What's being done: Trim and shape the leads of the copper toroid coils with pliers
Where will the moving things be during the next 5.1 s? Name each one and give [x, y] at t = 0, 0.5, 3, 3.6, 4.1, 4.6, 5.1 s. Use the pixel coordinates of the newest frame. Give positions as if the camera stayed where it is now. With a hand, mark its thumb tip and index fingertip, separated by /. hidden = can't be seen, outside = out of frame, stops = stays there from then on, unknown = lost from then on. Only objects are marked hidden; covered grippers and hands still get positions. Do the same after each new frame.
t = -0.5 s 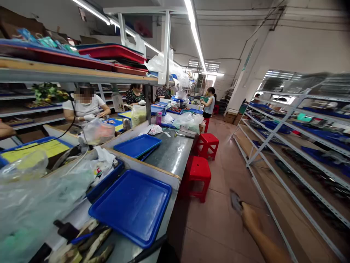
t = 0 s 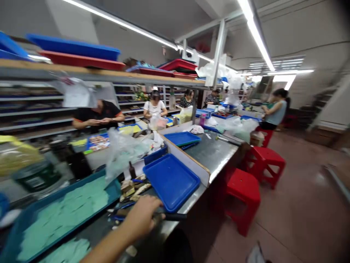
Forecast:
pinkish-white flat board: hidden hidden [196, 217] [188, 205] [188, 201] [187, 200] [189, 198]
left hand: [161, 213]/[163, 206] [150, 215]/[156, 220] [171, 208]/[174, 204] stops

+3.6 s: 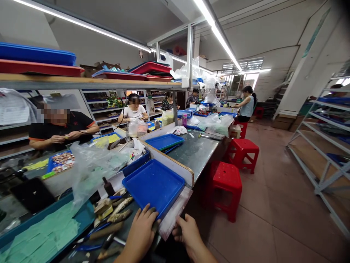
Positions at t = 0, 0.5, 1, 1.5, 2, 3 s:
pinkish-white flat board: [175, 213] [176, 209] stops
right hand: [175, 213]/[179, 221] [176, 206]/[180, 211] [179, 202]/[179, 208] [178, 202]/[178, 207] [180, 201]/[183, 206] [171, 215]/[180, 202]

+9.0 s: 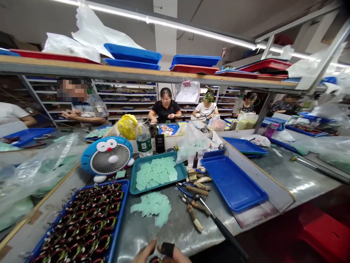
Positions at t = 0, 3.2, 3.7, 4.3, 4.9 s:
pliers with cream tape-wrapped handles: [201, 183] [205, 173] [222, 221] [215, 211] [170, 232]

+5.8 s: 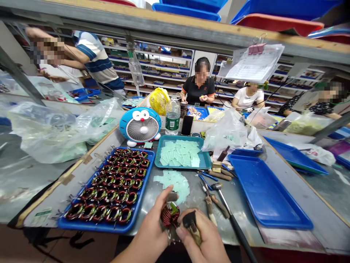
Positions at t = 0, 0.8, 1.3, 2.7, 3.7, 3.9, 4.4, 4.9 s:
copper toroid coil: [170, 215] [157, 207] [164, 215] [158, 219] [167, 234] [164, 230] [169, 241] [165, 247]
pliers with cream tape-wrapped handles: [194, 230] [203, 227] [208, 227] [204, 231] [205, 256] [204, 250] [204, 258] outside
left hand: [179, 227]/[171, 190] [170, 217]/[168, 202] [176, 236]/[172, 208] [179, 247]/[170, 206] outside/[179, 227] outside/[175, 225] outside/[180, 237] outside/[170, 241]
right hand: [181, 229]/[180, 229] [205, 216]/[197, 215] [202, 240]/[196, 237] [201, 236]/[202, 236] [207, 255]/[210, 262] [207, 254]/[208, 260] [206, 259]/outside outside

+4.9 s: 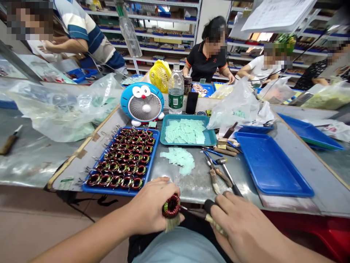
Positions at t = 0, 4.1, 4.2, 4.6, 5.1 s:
pinkish-white flat board: [288, 202] [288, 202] [288, 202] [285, 194] [284, 196]
copper toroid coil: [172, 205] hidden [241, 207] [264, 215] [261, 216]
pliers with cream tape-wrapped handles: [211, 219] [302, 213] [326, 222] [281, 198] [309, 206]
right hand: [216, 222]/[215, 224] [290, 203]/[281, 203] [308, 211]/[303, 216] [280, 201]/[279, 205] [297, 204]/[297, 208]

